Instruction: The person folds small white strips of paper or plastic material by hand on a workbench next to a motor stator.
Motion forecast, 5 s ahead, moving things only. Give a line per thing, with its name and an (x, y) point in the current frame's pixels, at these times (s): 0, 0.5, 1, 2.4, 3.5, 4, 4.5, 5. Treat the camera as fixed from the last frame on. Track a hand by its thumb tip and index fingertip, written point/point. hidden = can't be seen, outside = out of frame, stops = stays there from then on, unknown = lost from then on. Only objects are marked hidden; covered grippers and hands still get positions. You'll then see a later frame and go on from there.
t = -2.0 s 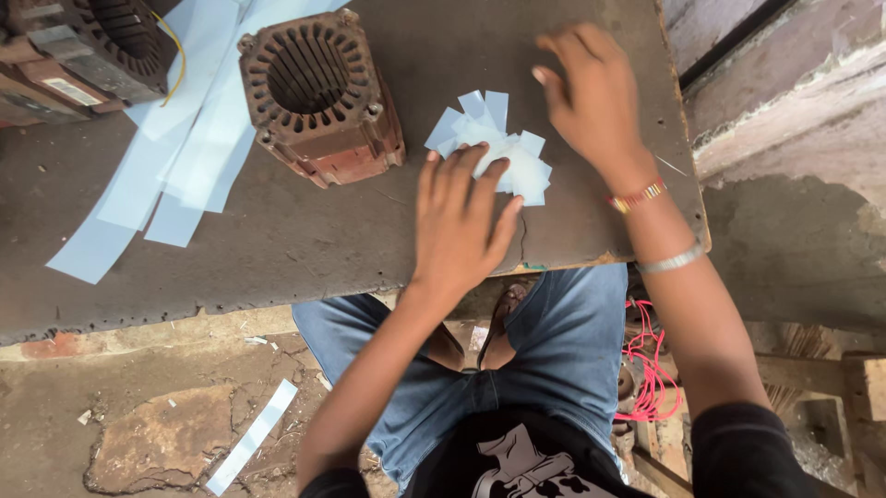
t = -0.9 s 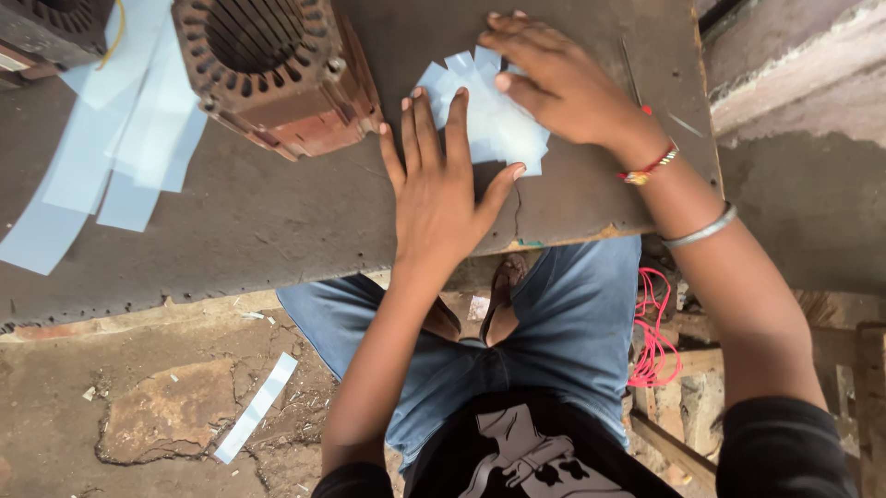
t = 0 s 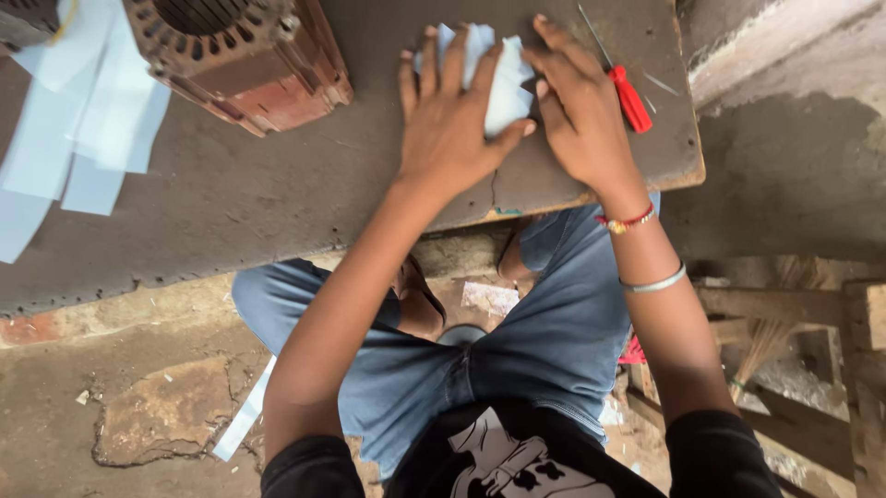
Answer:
pile of small white strips: (491, 76) (499, 88) (503, 81) (472, 47) stops
small white strip with folded ends: hidden (546, 88) (562, 113) (592, 91) (559, 138) (559, 164) (558, 141) (505, 112)
small white strip: hidden hidden hidden hidden hidden (474, 148) (488, 184) (490, 116)
left hand: (532, 129)/(496, 37) (529, 116)/(507, 74) (534, 99)/(524, 58) (458, 296)/(447, 276) (467, 173)/(446, 134) (474, 216)/(456, 170) (461, 217)/(479, 184) (474, 103)/(490, 77)
right hand: (537, 79)/(517, 32) (575, 104)/(557, 70) (581, 135)/(573, 109) (618, 126)/(606, 104) (541, 202)/(565, 153) (560, 185)/(573, 174) (571, 148)/(591, 123) (515, 117)/(523, 104)

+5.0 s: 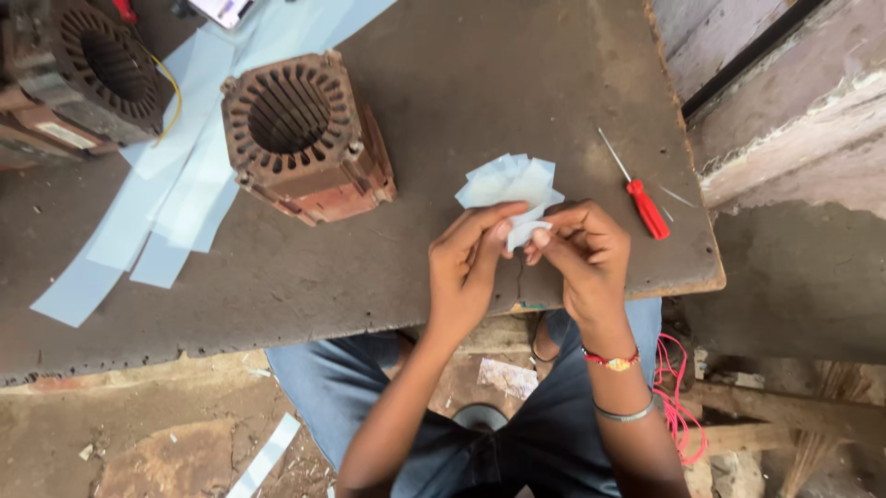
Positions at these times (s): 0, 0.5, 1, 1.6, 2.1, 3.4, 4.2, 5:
pile of small white strips: (509, 187) (509, 187) (509, 187) (509, 187) (509, 187) (509, 187) (506, 169) (517, 154)
small white strip with folded ends: (533, 228) (531, 223) (526, 243) (524, 239) (523, 266) (521, 254) (567, 222) (622, 220)
small white strip: (521, 235) (525, 221) (520, 245) (518, 234) (517, 261) (514, 251) (427, 192) (427, 192)
left hand: (508, 224)/(522, 204) (512, 234)/(514, 212) (507, 243)/(510, 225) (502, 239)/(507, 221) (499, 272)/(509, 249) (495, 262)/(494, 240) (527, 264)/(524, 225) (559, 280)/(516, 203)
right hand: (542, 233)/(549, 223) (538, 232)/(547, 208) (529, 239)/(541, 222) (531, 241)/(541, 225) (539, 260)/(539, 249) (524, 263)/(524, 239) (569, 223)/(577, 210) (627, 224)/(640, 218)

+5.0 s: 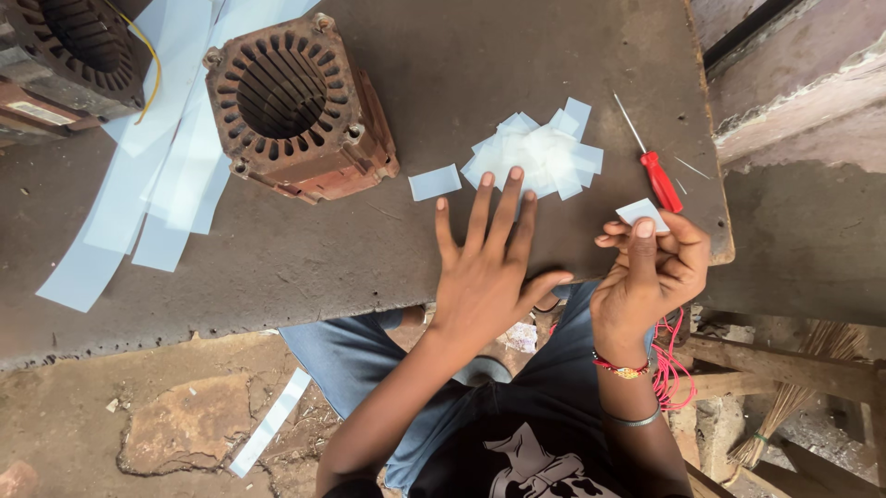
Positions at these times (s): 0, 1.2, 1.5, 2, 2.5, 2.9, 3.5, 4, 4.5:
pile of small white strips: (536, 155) (525, 174) stops
small white strip with folded ends: (642, 216) (598, 243) (554, 267) (548, 274) (550, 287) (551, 296) (546, 296) (544, 295) (533, 293)
small white strip: hidden (532, 260) (538, 278) (545, 275) (546, 287) (546, 296) (542, 295) (540, 296) (529, 294)
left hand: (572, 279)/(529, 196) (503, 294)/(525, 266) (520, 288)/(533, 265) (529, 285)/(537, 255) (524, 291)/(530, 268) (524, 303)/(535, 275) (515, 300)/(515, 285) (521, 303)/(523, 285) (505, 300)/(505, 285)
right hand: (647, 221)/(662, 214) (603, 250)/(608, 237) (558, 276)/(563, 262) (557, 281)/(564, 254) (566, 286)/(567, 268) (559, 297)/(561, 282) (571, 302)/(545, 282) (556, 288)/(554, 284) (555, 289)/(544, 281)

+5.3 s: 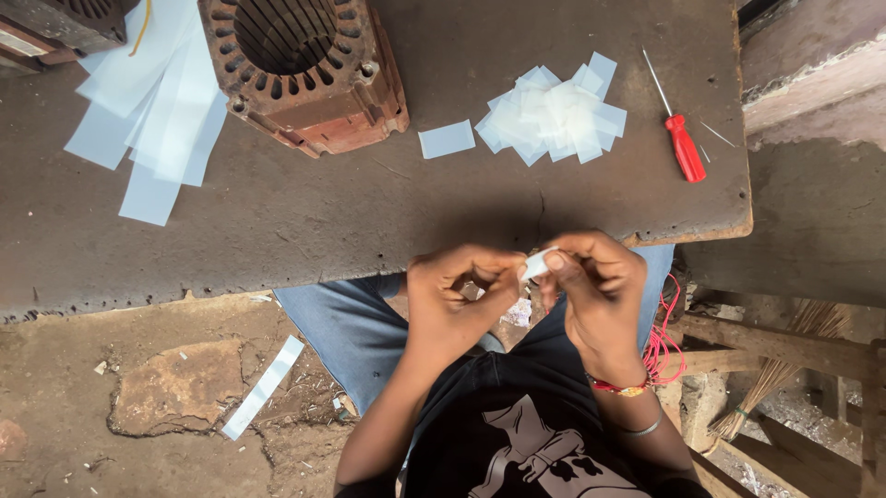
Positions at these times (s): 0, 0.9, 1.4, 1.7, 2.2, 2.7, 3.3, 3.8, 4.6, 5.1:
small white strip with folded ends: (540, 263) (651, 211) (668, 216) (671, 216) (691, 218) (642, 240) (561, 255) (552, 257) (554, 274) (549, 272)
small white strip: (536, 264) (438, 119) stops
small white strip: hidden hidden (623, 156) (625, 164) (623, 202) (592, 230) (555, 254) (546, 256) (548, 275) (544, 273)
left hand: (516, 269)/(515, 252) (611, 206)/(616, 153) (616, 232)/(624, 164) (614, 275)/(618, 194) (618, 270)/(626, 214) (564, 243)/(583, 212) (535, 259)/(538, 234) (527, 262)/(527, 237) (522, 284)/(533, 257) (517, 279)/(516, 263)
right hand: (551, 256)/(549, 245) (659, 216)/(676, 206) (685, 206)/(704, 195) (683, 221)/(698, 213) (701, 225)/(706, 219) (661, 248)/(666, 241) (566, 256)/(575, 237) (558, 258)/(567, 241) (567, 274)/(568, 257) (563, 276)/(550, 257)

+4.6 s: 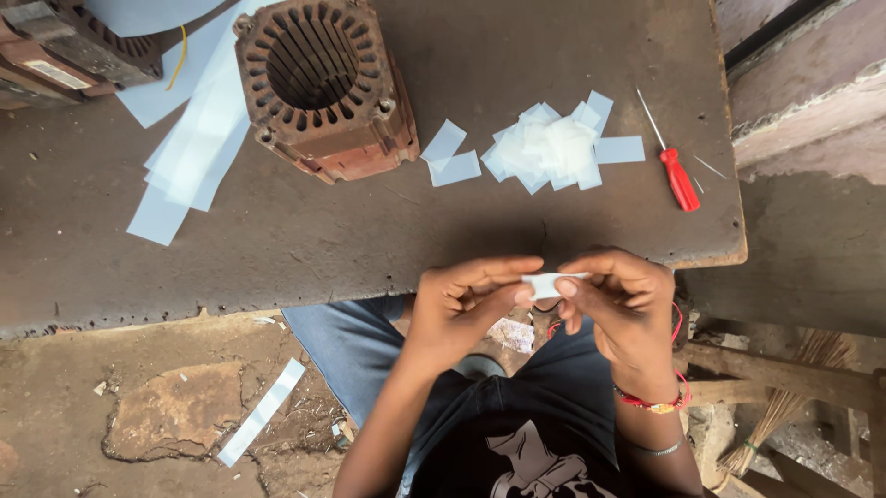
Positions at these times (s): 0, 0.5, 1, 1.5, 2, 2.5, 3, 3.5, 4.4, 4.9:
small white strip with folded ends: (552, 284) (547, 282) (545, 280) (544, 284) (539, 280) (545, 249) (671, 242) (690, 242) (568, 276) (545, 275)
small white strip: (547, 285) (543, 283) (540, 281) (539, 283) (534, 280) (536, 248) (426, 107) stops
small white strip: (619, 149) (619, 149) (619, 149) (619, 149) (619, 149) (619, 149) (625, 145) (642, 158) (560, 277) (539, 276)
left hand: (522, 292)/(532, 267) (517, 289)/(516, 274) (519, 289)/(522, 271) (515, 286)/(515, 271) (511, 289)/(513, 272) (499, 255)/(498, 230) (610, 194)/(610, 146) (621, 255)/(615, 192) (540, 276)/(553, 255) (521, 283)/(523, 259)
right hand: (564, 284)/(565, 268) (560, 286)/(548, 268) (566, 276)/(557, 267) (561, 279)/(554, 274) (561, 279)/(551, 271) (556, 259)/(562, 243) (673, 252)/(692, 242) (694, 252)/(709, 250) (568, 280)/(578, 263) (555, 283)/(560, 263)

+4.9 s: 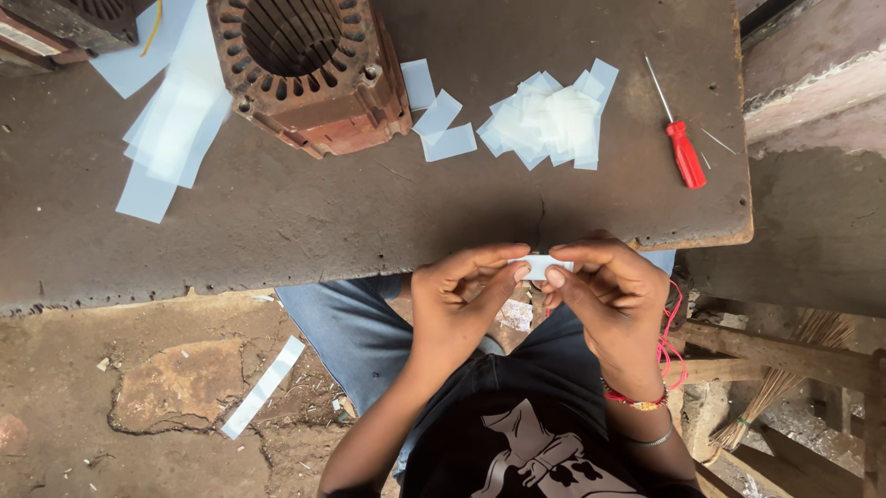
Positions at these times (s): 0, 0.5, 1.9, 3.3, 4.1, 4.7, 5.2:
small white strip with folded ends: (544, 266) (553, 265) (541, 278) (654, 207) (677, 209) (735, 234) (608, 263)
small white strip: (539, 267) (549, 266) (537, 279) (444, 127) stops
small white strip: (587, 148) (587, 148) (587, 148) (607, 154) (624, 184) (645, 185) (591, 253)
left hand: (519, 274)/(522, 248) (524, 275)/(525, 256) (512, 282)/(510, 270) (601, 253)/(594, 193) (596, 270)/(617, 222) (619, 256)/(638, 193) (570, 248)/(591, 227)
right hand: (555, 274)/(560, 254) (558, 269)/(563, 247) (571, 274)/(543, 263) (663, 213)/(679, 201) (684, 219)/(699, 198) (738, 243)/(749, 237) (615, 272)/(622, 264)

